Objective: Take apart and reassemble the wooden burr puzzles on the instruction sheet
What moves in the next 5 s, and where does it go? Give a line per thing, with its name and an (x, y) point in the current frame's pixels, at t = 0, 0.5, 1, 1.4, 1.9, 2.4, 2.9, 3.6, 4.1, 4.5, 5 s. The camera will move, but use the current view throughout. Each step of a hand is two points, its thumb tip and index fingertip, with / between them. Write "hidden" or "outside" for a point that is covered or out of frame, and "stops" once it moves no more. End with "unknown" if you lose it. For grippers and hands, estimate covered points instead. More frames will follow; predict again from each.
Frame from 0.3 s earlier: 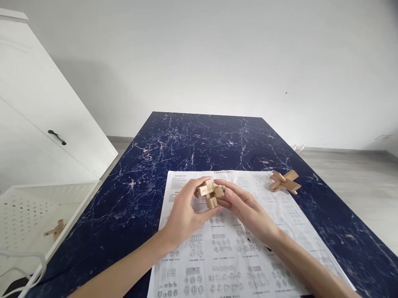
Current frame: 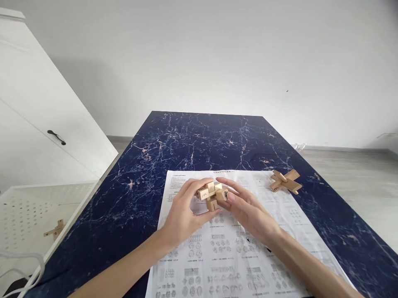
light wooden burr puzzle: (211, 195) (212, 198) (216, 201) (216, 209) (230, 176) (260, 180) stops
light wooden notched puzzle piece: (221, 195) (221, 197) (220, 198) (223, 208) hidden hidden hidden hidden hidden hidden hidden
left hand: (221, 211)/(214, 183) (225, 216)/(217, 185) (231, 225)/(223, 189) (230, 231)/(223, 193) (220, 204)/(208, 179) (215, 199)/(213, 192) (220, 206)/(220, 214) stops
right hand: (228, 193)/(216, 180) (223, 200)/(213, 187) (225, 200)/(220, 199) (226, 199)/(232, 219) (234, 180)/(227, 191) (243, 176)/(240, 180) (216, 201)/(220, 209) stops

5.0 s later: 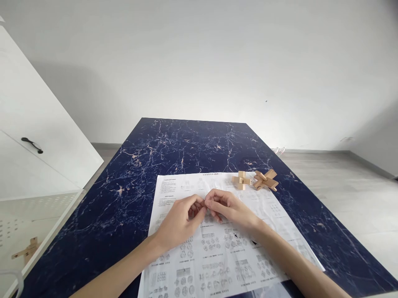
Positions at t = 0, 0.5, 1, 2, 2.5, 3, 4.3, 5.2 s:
right hand: (205, 200)/(209, 208) (205, 200)/(210, 209) (205, 201)/(209, 209) (206, 200)/(209, 208) (206, 200)/(209, 208) (206, 200)/(209, 208) (208, 196)/(209, 203) (223, 178)/(234, 174)

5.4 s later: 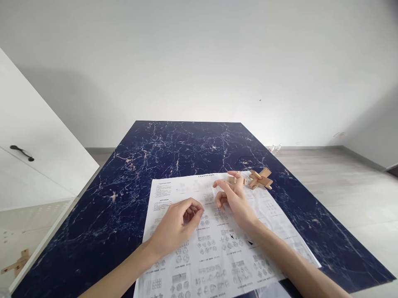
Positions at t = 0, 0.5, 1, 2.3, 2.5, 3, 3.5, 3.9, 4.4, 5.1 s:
light wooden burr puzzle: (236, 180) (236, 180) (236, 180) (236, 180) (235, 181) (230, 180) (224, 182) (219, 184) (207, 205) (197, 205)
left hand: (204, 211)/(204, 217) (204, 212)/(204, 217) (204, 212)/(204, 217) (205, 212)/(205, 218) (205, 212)/(205, 217) (205, 212)/(205, 218) (205, 212)/(205, 217) (205, 212)/(205, 216) (211, 221)/(201, 192) (207, 218)/(195, 195)
right hand: (218, 180)/(229, 176) (219, 180)/(228, 176) (219, 180)/(229, 177) (220, 185)/(230, 178) (219, 186)/(230, 178) (220, 182)/(230, 183) (220, 180)/(225, 183) (220, 179)/(226, 191) (228, 196)/(229, 216) (216, 191)/(212, 198)

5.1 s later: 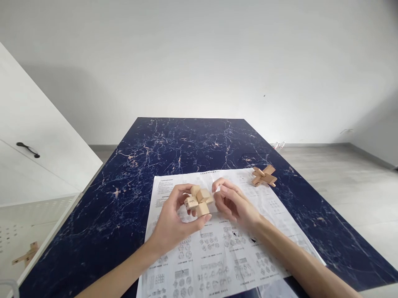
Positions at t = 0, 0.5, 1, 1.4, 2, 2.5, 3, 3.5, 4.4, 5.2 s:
light wooden burr puzzle: (199, 201) (201, 199) (201, 200) (200, 199) (205, 207) (205, 207) (204, 207) (204, 206) (203, 204) (201, 197)
left hand: (209, 215)/(198, 191) (209, 212)/(199, 187) (210, 214)/(200, 192) (210, 212)/(197, 194) (213, 230)/(207, 198) (215, 226)/(203, 198) (215, 224)/(201, 198) (213, 222)/(200, 200) (213, 221)/(203, 198) (200, 200)/(201, 186)
right hand: (219, 187)/(214, 195) (203, 212)/(199, 208) (203, 210)/(203, 212) (205, 210)/(205, 215) (201, 224)/(208, 224) (203, 218)/(209, 217) (205, 217)/(212, 220) (206, 219)/(206, 218) (203, 218)/(202, 211) (204, 202)/(200, 203)

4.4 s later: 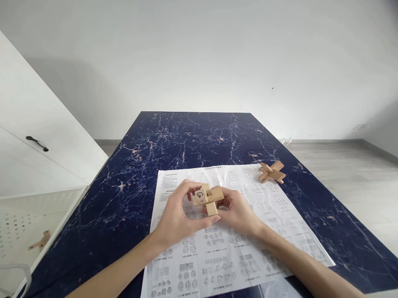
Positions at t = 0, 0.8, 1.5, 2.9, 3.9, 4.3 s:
light wooden burr puzzle: (208, 199) (206, 191) (205, 187) (201, 185) (197, 183) (205, 191)
left hand: (218, 216)/(208, 193) (205, 195)/(206, 181) (201, 191)/(203, 188) (197, 189)/(196, 189) (192, 181)/(196, 195) (199, 186)/(206, 192)
right hand: (207, 213)/(207, 206) (209, 197)/(205, 197) (209, 193)/(206, 191) (210, 191)/(209, 184) (208, 195)/(209, 188) (207, 208)/(215, 206)

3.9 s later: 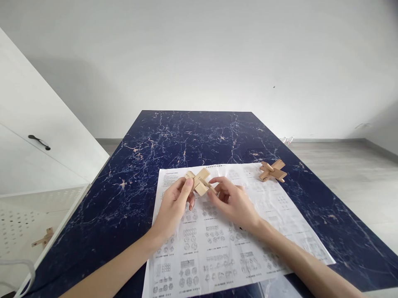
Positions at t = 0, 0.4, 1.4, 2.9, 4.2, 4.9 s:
light wooden burr puzzle: (198, 181) (205, 189) (205, 192) (208, 206) (208, 215) (211, 211)
left hand: (192, 179)/(197, 193) (200, 184)/(207, 190) (211, 199)/(204, 180) (223, 224)/(214, 199) (228, 237)/(217, 218) (228, 230)/(215, 207)
right hand: (209, 193)/(209, 187) (208, 206)/(216, 204) (212, 194)/(211, 194) (206, 214)/(207, 205) (200, 221)/(204, 216) (204, 210)/(208, 204)

